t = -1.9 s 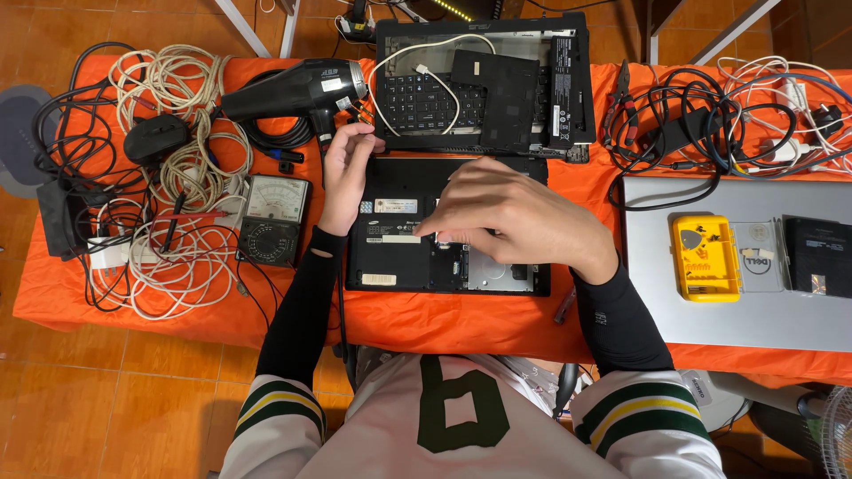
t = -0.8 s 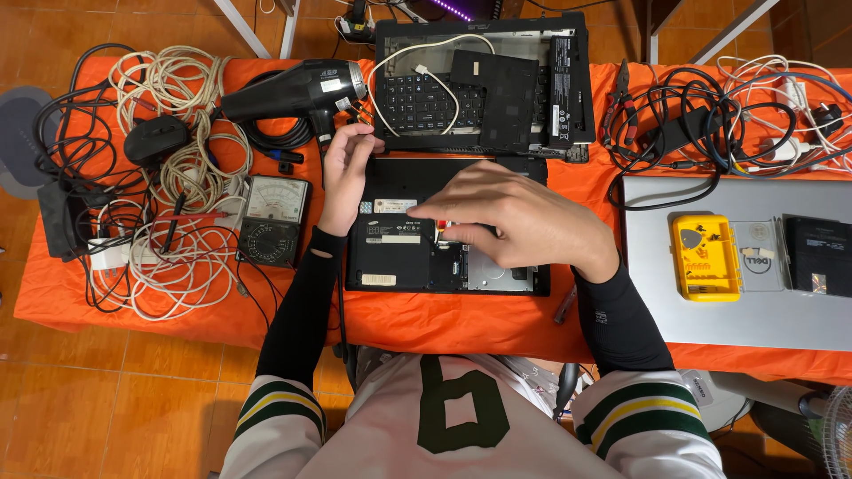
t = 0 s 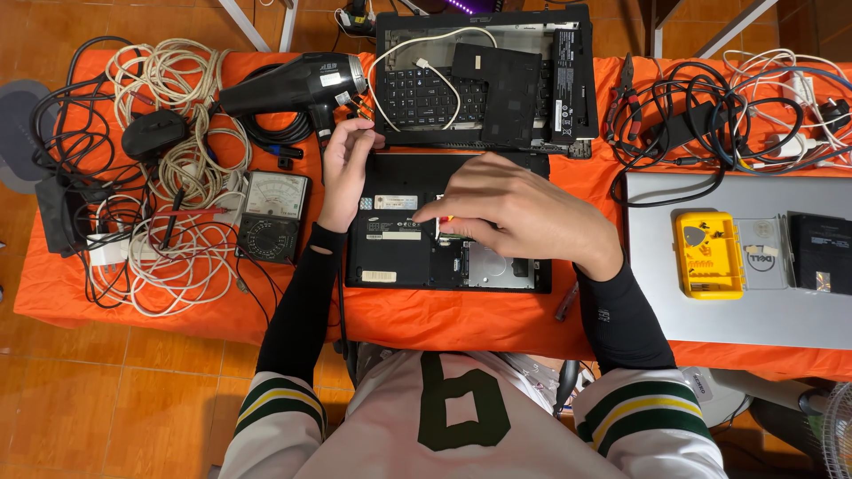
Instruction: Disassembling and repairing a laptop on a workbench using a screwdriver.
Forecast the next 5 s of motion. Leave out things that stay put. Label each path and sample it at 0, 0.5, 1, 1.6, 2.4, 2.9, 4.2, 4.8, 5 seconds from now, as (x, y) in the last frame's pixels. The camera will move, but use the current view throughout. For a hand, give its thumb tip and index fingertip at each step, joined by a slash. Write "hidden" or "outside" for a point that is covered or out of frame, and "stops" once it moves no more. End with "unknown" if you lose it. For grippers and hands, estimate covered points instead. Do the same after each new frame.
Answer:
left hand: (369, 133)/(374, 125) (368, 135)/(373, 128) (369, 136)/(374, 128) (369, 136)/(373, 127) (368, 136)/(372, 128) (369, 138)/(372, 129) (369, 140)/(373, 132) (361, 148)/(368, 144) (360, 153)/(365, 160)

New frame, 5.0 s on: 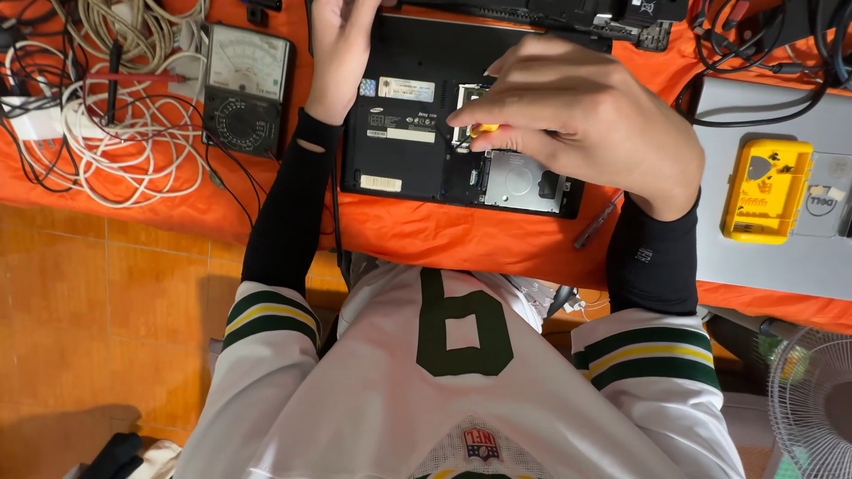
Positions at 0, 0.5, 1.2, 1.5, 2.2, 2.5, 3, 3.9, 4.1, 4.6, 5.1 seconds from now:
yellow and red screwdriver: (483, 130) (483, 129) (465, 127) (470, 122) (474, 116) (486, 104) (484, 96) (482, 110) (481, 116) (484, 88) (491, 94)
left hand: outside/(380, 6) outside/(367, 33) (370, 3)/(381, 5) (370, 2)/(382, 9) (350, 8)/(346, 30) (349, 21)/(348, 39) (366, 12)/(369, 16) outside outside outside outside
right hand: (476, 144)/(456, 117) (486, 143)/(463, 124) (466, 147)/(446, 113) (462, 141)/(448, 104) (467, 149)/(450, 117) (479, 117)/(472, 107) (473, 117)/(468, 96) (476, 145)/(459, 112) (479, 151)/(468, 121) (475, 128)/(464, 95) (477, 133)/(470, 102)

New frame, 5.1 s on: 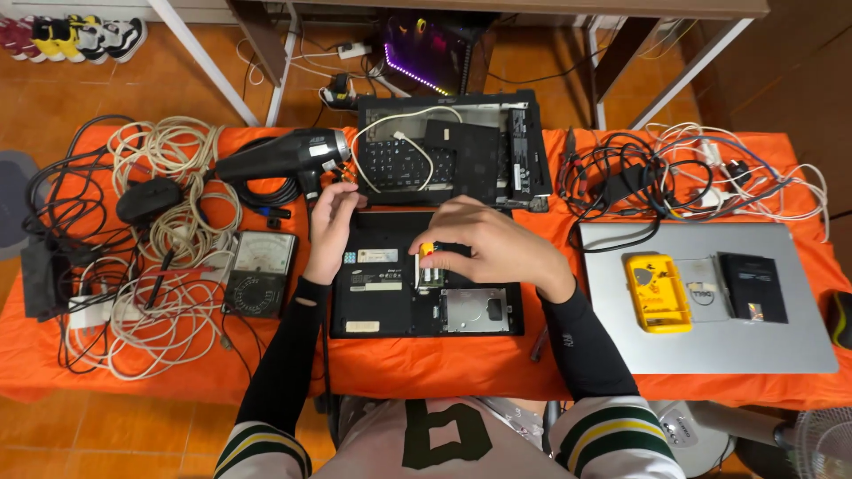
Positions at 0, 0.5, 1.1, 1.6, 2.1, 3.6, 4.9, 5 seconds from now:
yellow and red screwdriver: (426, 249) (428, 250) (426, 247) (437, 260) (431, 252) (442, 273) (483, 216) (510, 201)
left hand: (354, 196)/(358, 189) (353, 196)/(357, 188) (357, 194)/(361, 187) (359, 209)/(360, 205) (361, 194)/(365, 186) (363, 196)/(367, 188) (366, 198)/(367, 190) (383, 204)/(379, 192)
right hand: (422, 273)/(414, 255) (423, 270)/(415, 254) (421, 269)/(413, 253) (436, 283)/(425, 263) (430, 269)/(399, 240) (443, 280)/(417, 271) (476, 234)/(460, 199) (505, 209)/(500, 173)

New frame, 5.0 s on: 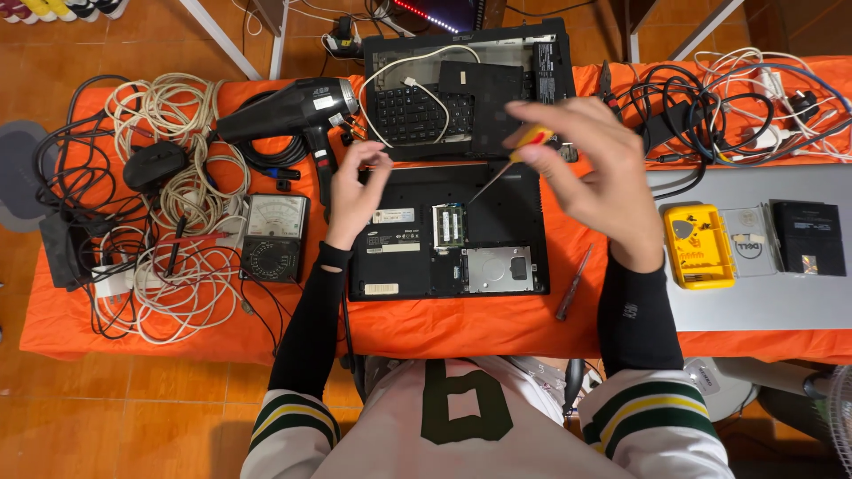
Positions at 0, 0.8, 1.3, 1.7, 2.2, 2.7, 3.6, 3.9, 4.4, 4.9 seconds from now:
yellow and red screwdriver: (519, 150) (638, 208) (705, 263) (675, 264) (594, 235) (592, 243) (590, 246) (593, 228) (570, 234) (566, 237)
black Samsung laptop with open underside: (447, 230) (453, 221) (446, 216) (444, 206) (431, 225) stops
left hand: (388, 160)/(383, 148) (431, 193)/(426, 170) (401, 235)/(367, 199) (405, 244)/(372, 210) stops
right hand: (514, 160)/(507, 118) (666, 203)/(687, 182) (761, 279)/(763, 270) (719, 276)/(733, 259) (632, 226)/(629, 217) (632, 236)/(632, 224) (625, 232)/(620, 224) (628, 209)/(620, 200) (609, 208)/(601, 197) (606, 209)/(598, 199)

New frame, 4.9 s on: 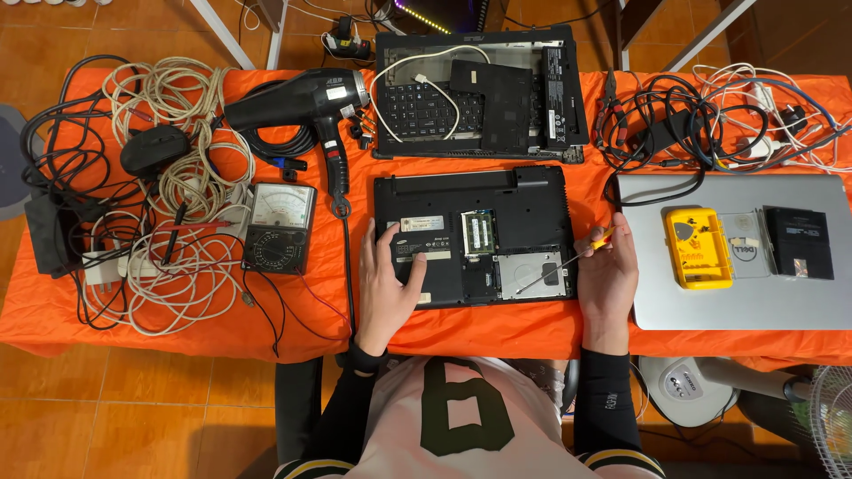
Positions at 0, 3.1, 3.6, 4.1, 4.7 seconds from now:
yellow and red screwdriver: (583, 253) hidden hidden hidden outside
left hand: (422, 257)/(393, 226) (599, 392)/(602, 348) (608, 394)/(614, 354) (577, 398)/(571, 371) (425, 270)/(411, 242)

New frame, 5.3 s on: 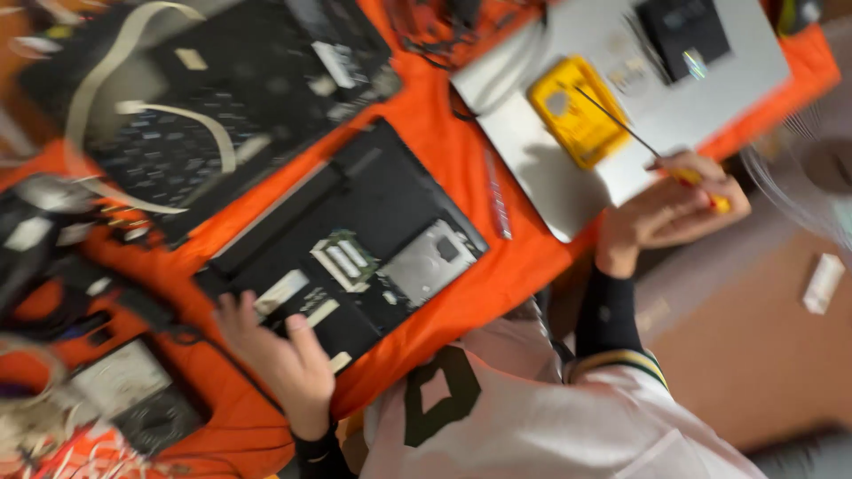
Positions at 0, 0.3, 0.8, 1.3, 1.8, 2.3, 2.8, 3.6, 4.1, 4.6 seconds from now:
yellow and red screwdriver: (670, 165) (668, 173) (637, 161) (629, 170) (638, 179) (631, 181) (614, 179) (616, 171) (616, 163) (616, 158)
left hand: (295, 312)/(249, 292) (309, 308)/(262, 287) (310, 303)/(264, 284) (316, 303)/(268, 284) (319, 308)/(271, 288) (320, 296)/(275, 276) stops
right hand: (717, 201)/(712, 182) (699, 195)/(691, 180) (655, 181)/(657, 175) (638, 186)/(645, 176) (641, 195)/(649, 191) (628, 210)/(641, 199) (612, 209)/(620, 200) (616, 201)/(624, 193) (614, 186)/(626, 180) (614, 180)/(624, 175)

